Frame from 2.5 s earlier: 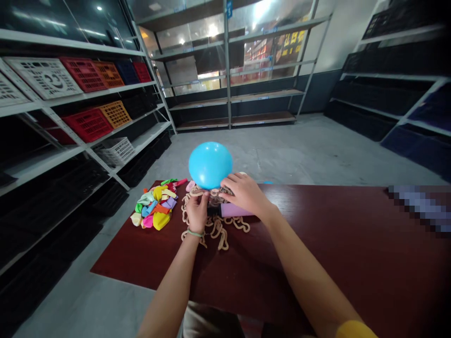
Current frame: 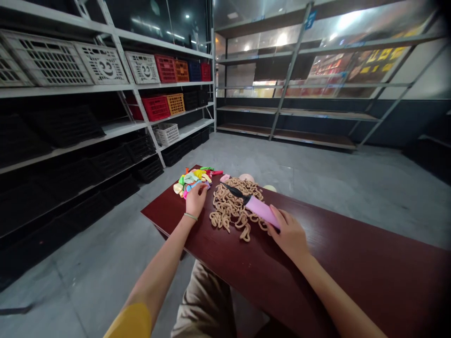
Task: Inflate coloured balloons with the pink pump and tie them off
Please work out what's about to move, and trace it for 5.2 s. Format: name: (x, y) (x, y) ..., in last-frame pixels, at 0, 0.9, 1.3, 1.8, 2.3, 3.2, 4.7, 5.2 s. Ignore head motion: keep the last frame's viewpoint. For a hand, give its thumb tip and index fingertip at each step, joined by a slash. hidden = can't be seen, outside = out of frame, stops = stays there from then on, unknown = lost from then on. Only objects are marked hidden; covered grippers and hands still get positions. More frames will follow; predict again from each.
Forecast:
pink hand pump: (259, 209) (269, 205) (265, 209) (266, 208) (265, 209) (265, 208) (278, 209) (271, 206)
orange balloon: hidden (239, 189) (231, 186) (226, 175) (227, 175) (231, 178) (248, 179) (222, 144)
left hand: (207, 188)/(208, 187) (227, 179)/(227, 174) (220, 175)/(220, 170) (224, 174)/(223, 171) (228, 175)/(226, 170) (238, 180)/(228, 178) (258, 170)/(263, 179) (233, 150)/(234, 158)
right hand: (270, 222)/(271, 205) (275, 218)/(281, 202) (273, 221)/(277, 205) (273, 221)/(277, 205) (273, 221)/(277, 204) (273, 220)/(277, 204) (275, 218)/(279, 212) (274, 220)/(278, 209)

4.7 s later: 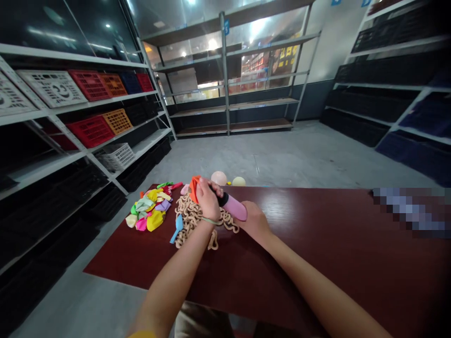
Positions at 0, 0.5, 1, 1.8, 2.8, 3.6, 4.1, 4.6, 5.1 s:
pink hand pump: (233, 207) (228, 205) (224, 209) (222, 210) (229, 208) (230, 207) (233, 205) (236, 201) (224, 206)
orange balloon: (195, 189) (161, 159) (157, 167) (141, 169) (168, 179) (165, 183) (144, 196) (140, 209) (147, 188)
left hand: (201, 176)/(209, 184) (176, 162)/(180, 170) (179, 170)/(181, 178) (160, 168)/(163, 173) (191, 183)/(195, 189) (194, 192)/(199, 196) (174, 195)/(181, 198) (167, 194)/(174, 196) (182, 192)/(189, 197)
right hand: (236, 214)/(238, 206) (237, 216)/(237, 204) (235, 219)/(233, 208) (234, 219)/(233, 208) (238, 217)/(237, 205) (242, 214)/(239, 202) (249, 211)/(245, 199) (254, 205)/(248, 193) (239, 213)/(235, 200)

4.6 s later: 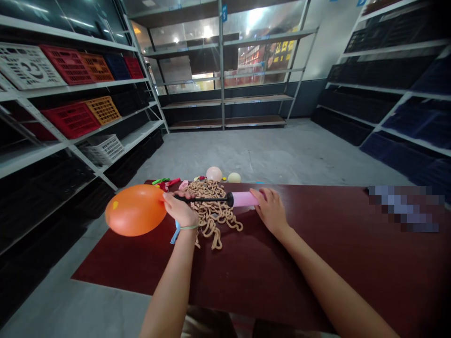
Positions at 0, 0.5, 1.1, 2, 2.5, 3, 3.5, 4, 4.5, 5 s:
pink hand pump: (240, 199) (227, 204) (230, 204) (228, 206) (227, 205) (233, 204) stops
orange balloon: (136, 209) (144, 186) (150, 183) (136, 188) (161, 174) (122, 198) (111, 197) (156, 171) (151, 189) (90, 211)
left hand: (166, 193)/(174, 195) (183, 191)/(190, 195) (192, 191)/(199, 195) (172, 188)/(180, 192) (194, 186)/(200, 192) (176, 188)/(183, 192) (167, 185)/(172, 190) (194, 186)/(199, 192) (193, 188)/(199, 193) (173, 186)/(178, 191)
right hand: (257, 203)/(250, 191) (242, 211)/(238, 198) (241, 213)/(236, 196) (239, 215)/(236, 200) (239, 217)/(235, 199) (244, 212)/(241, 200) (247, 208)/(243, 194) stops

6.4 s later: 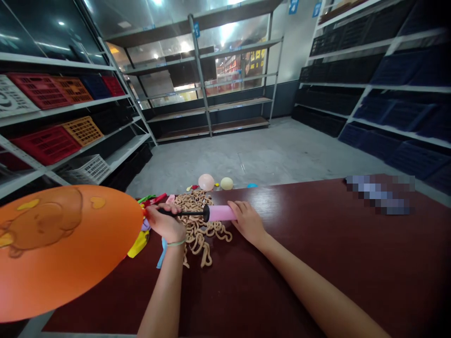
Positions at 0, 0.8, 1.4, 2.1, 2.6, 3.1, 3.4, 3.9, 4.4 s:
orange balloon: (62, 248) (62, 238) (62, 231) (122, 198) (73, 219) (144, 175) (196, 177) (200, 178) (205, 184)
left hand: (156, 202)/(162, 207) (159, 204)/(165, 209) (159, 201)/(165, 205) (181, 198)/(190, 201) (143, 203)/(153, 207) (171, 204)/(178, 217) (188, 210)/(190, 217) (193, 212)/(193, 211) (193, 213)/(194, 216)
right hand: (236, 216)/(229, 202) (235, 217)/(229, 205) (237, 216)/(230, 204) (231, 216)/(227, 201) (229, 218)/(227, 203) (226, 225)/(222, 208) (235, 219)/(225, 210) (198, 220)/(172, 213) (196, 209)/(184, 205)

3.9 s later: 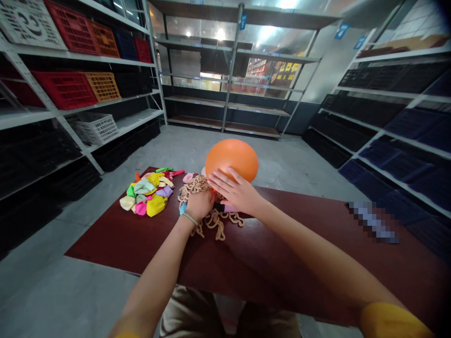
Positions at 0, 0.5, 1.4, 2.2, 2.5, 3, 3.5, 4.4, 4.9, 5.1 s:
orange balloon: (232, 163) (231, 170) (241, 170) (242, 174) (242, 175) (240, 174) (240, 175) (224, 168) stops
tan curved balloon clip: hidden hidden hidden hidden (247, 213) (243, 186) (227, 183) (205, 178) stops
left hand: (214, 192)/(212, 192) (214, 193)/(212, 196) (220, 192)/(219, 195) (220, 191)/(219, 195) (220, 191)/(219, 195) (219, 190)/(218, 193) (215, 188)/(215, 189) (210, 184)/(211, 185) (208, 183)/(211, 185) (206, 181)/(209, 184)
right hand: (222, 199)/(206, 186) (218, 190)/(208, 183) (231, 193)/(220, 185) (231, 225)/(227, 224) (246, 207)/(244, 208) (244, 185)/(242, 186) unknown

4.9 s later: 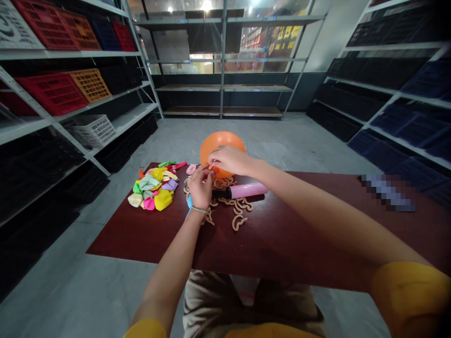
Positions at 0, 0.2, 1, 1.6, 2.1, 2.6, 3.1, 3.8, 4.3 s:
orange balloon: (223, 154) (224, 155) (215, 151) (217, 155) (221, 157) (227, 160) (230, 160) (231, 159) (237, 157)
tan curved balloon clip: (210, 167) (211, 166) (213, 166) (215, 170) (217, 169) (223, 176) (219, 180) (219, 177) (228, 184)
left hand: (212, 172)/(214, 174) (209, 171)/(212, 173) (212, 170)/(213, 175) (210, 172)/(210, 170) (217, 172)/(218, 174) (228, 180)/(226, 185) (225, 177)/(226, 186) (227, 175)/(226, 185) (235, 186)/(233, 187)
right hand: (213, 162)/(213, 167) (216, 162)/(213, 165) (221, 168)/(221, 169) (221, 177)/(223, 177) (225, 169)/(224, 171) (218, 169)/(230, 174) (222, 168)/(227, 177) (240, 174)/(238, 178) (242, 183)/(238, 181)

